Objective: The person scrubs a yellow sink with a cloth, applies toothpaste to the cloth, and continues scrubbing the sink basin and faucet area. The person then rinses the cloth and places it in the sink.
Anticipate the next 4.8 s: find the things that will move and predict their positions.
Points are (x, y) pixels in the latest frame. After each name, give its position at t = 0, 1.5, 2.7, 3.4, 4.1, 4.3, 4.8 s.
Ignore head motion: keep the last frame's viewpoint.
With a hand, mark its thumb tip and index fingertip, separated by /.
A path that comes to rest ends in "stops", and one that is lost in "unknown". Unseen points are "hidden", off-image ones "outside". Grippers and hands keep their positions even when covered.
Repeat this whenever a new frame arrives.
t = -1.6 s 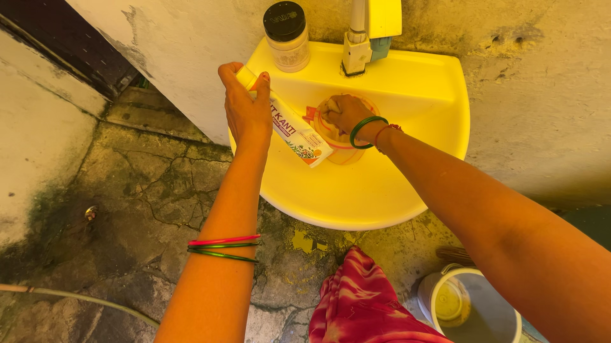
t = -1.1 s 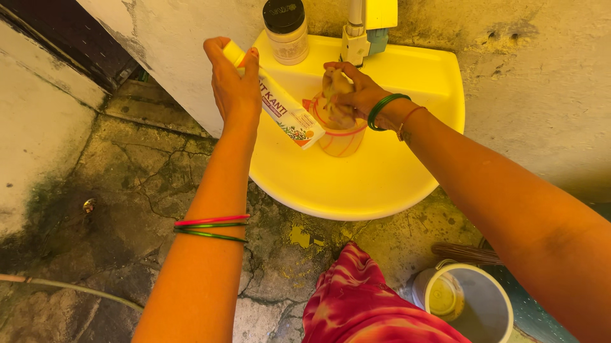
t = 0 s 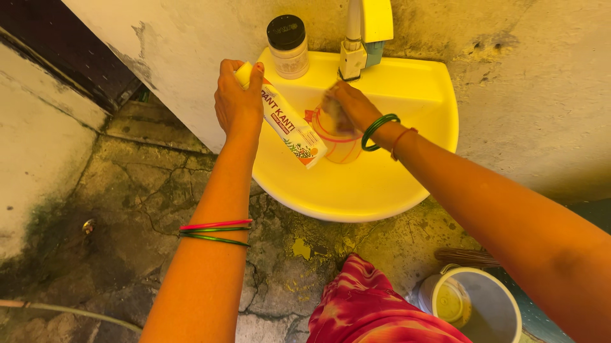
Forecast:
white toothpaste tube: (284, 122) (349, 101) (362, 114) (343, 101) (361, 90) (359, 81) (387, 96)
small beige cloth: (335, 110) (382, 121) (440, 124) (398, 110) (402, 89) (405, 84) (437, 126)
left hand: (259, 67)/(243, 71) (355, 87)/(335, 86) (358, 84)/(338, 91) (343, 77)/(326, 81) (339, 46)/(323, 50) (359, 61)/(345, 60) (370, 64)/(362, 55)
right hand: (332, 83)/(329, 93) (385, 141)/(382, 104) (420, 145)/(424, 88) (396, 132)/(401, 86) (395, 111)/(403, 74) (392, 102)/(406, 63) (408, 131)/(393, 96)

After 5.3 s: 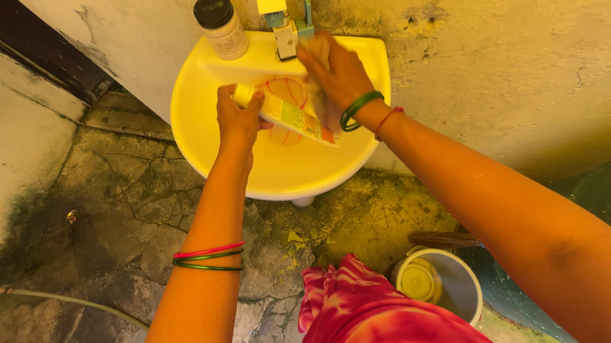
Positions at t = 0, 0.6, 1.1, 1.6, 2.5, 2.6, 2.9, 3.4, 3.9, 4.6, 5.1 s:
white toothpaste tube: (289, 116) (279, 117) (285, 99) (302, 107) (281, 112) (282, 110) (296, 105) (272, 113) (258, 108) (275, 126) (265, 106)
small beige cloth: (319, 76) (285, 111) (293, 89) (299, 89) (300, 123) (297, 123) (263, 93) (273, 101) (278, 120) (291, 67) (284, 96)
left hand: (261, 93)/(242, 87) (266, 106)/(252, 96) (273, 88)/(262, 79) (296, 95)/(283, 76) (275, 104)/(264, 90) (273, 102)/(263, 92) (263, 97)/(254, 86) (239, 103)/(240, 106) (251, 102)/(238, 91) (256, 114)/(242, 109) (252, 98)/(240, 89)
right hand: (302, 56)/(312, 42) (272, 96)/(285, 89) (286, 69)/(290, 69) (291, 60)/(296, 60) (277, 90)/(280, 92) (287, 89)/(292, 89) (259, 90)/(261, 79) (263, 95)/(269, 87) (268, 79)/(266, 80) (302, 33)/(301, 34) (280, 81)/(292, 77)

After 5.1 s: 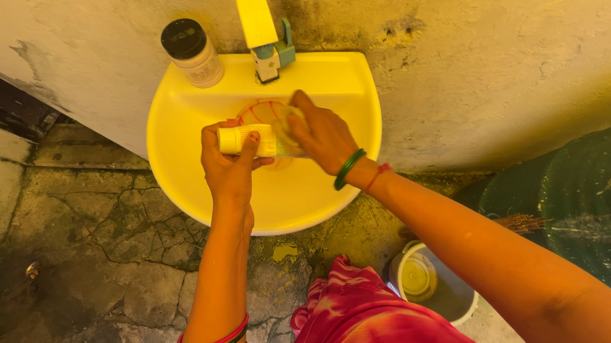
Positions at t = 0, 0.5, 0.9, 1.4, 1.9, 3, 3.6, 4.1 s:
white toothpaste tube: (269, 141) (256, 133) (246, 141) (242, 132) (264, 116) (311, 76) (341, 94) (323, 69)
small beige cloth: (289, 129) (289, 123) (261, 128) (256, 119) (275, 90) (331, 82) (341, 79) (327, 67)
left hand: (255, 134)/(239, 126) (238, 131)/(219, 116) (238, 137)/(220, 123) (235, 133)/(210, 117) (273, 129)/(254, 107) (300, 96)/(275, 56) (314, 93)/(321, 61) (316, 99)/(321, 75)
right hand: (286, 115)/(294, 108) (278, 111)/(286, 102) (255, 129)/(261, 116) (248, 125)/(253, 109) (271, 85)/(277, 71) (325, 86)/(326, 70) (340, 81)/(346, 74) (329, 68)/(330, 56)

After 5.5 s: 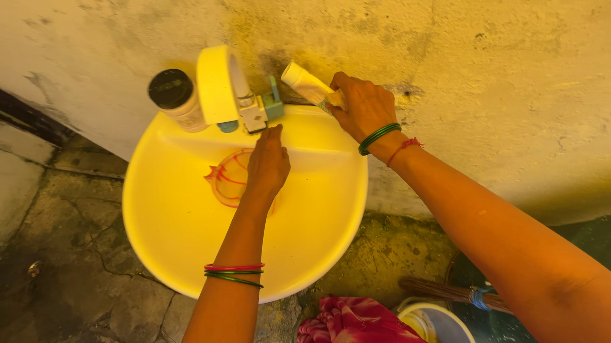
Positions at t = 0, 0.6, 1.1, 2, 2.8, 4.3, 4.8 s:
white toothpaste tube: (315, 90) (295, 146) (299, 117) (270, 68) (288, 86) (258, 79) (258, 79)
small beige cloth: (335, 99) (312, 125) (315, 150) (283, 77) (313, 99) (298, 116) (301, 131)
left hand: (281, 150)/(278, 126) (281, 150)/(278, 141) (287, 151)/(275, 135) (266, 156)/(251, 118) (268, 151)/(253, 115) (264, 149)/(249, 115) (267, 163)/(266, 135)
right hand: (331, 108)/(336, 91) (305, 134)/(307, 113) (295, 141)/(312, 121) (289, 69)/(283, 63) (314, 106)/(314, 79) (287, 115)/(301, 98) (310, 146)/(293, 124)

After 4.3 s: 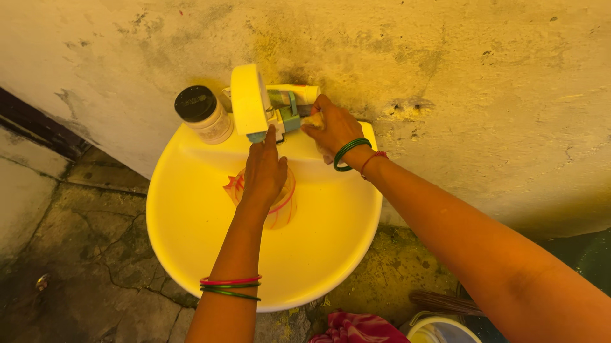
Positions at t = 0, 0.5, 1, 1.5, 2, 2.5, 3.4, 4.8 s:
small beige cloth: (316, 129) (318, 143) (336, 154) (346, 162) (296, 150) (338, 157) (325, 216) (339, 212)
left hand: (283, 160)/(269, 127) (285, 174)/(284, 147) (297, 170)/(303, 143) (296, 177)/(304, 149) (291, 191)/(270, 165) (290, 189)/(270, 166) (292, 192)/(273, 167) (592, 245)/outside
right hand: (306, 127)/(319, 111) (327, 157)/(310, 136) (345, 171)/(333, 142) (358, 175)/(345, 148) (306, 165)/(294, 141) (349, 173)/(342, 143) (335, 214)/(326, 210) outside

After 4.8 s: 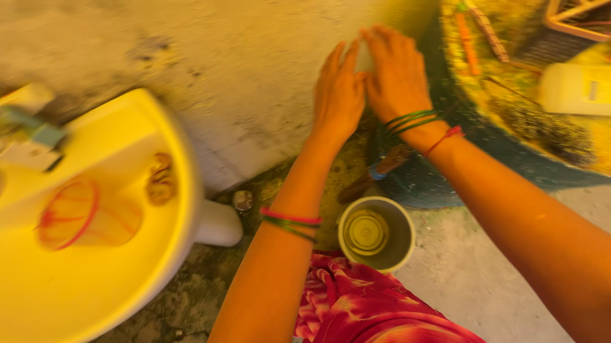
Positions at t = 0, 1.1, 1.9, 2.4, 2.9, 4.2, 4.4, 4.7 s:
orange toothbrush with green bristles: (466, 40) (464, 34) (490, 11) outside (149, 78) (145, 117) (131, 135) (120, 129)
thin metal U-shaped tongue cleaner: (511, 91) hidden hidden outside (176, 119) (111, 106) (108, 108) (110, 137)
left hand: (359, 75)/(353, 42) (430, 74)/(436, 39) (446, 64)/(450, 31) (390, 47)/(380, 26) (185, 128)/(182, 126) (117, 157)/(99, 148) (122, 158)/(99, 142) (128, 158)/(116, 143)
right hand: (371, 77)/(368, 33) (454, 59)/(458, 58) (481, 48)/(489, 28) (383, 7)/outside (183, 93)/(176, 91) (146, 111)/(153, 116) (137, 125)/(144, 128) (127, 125)/(137, 124)

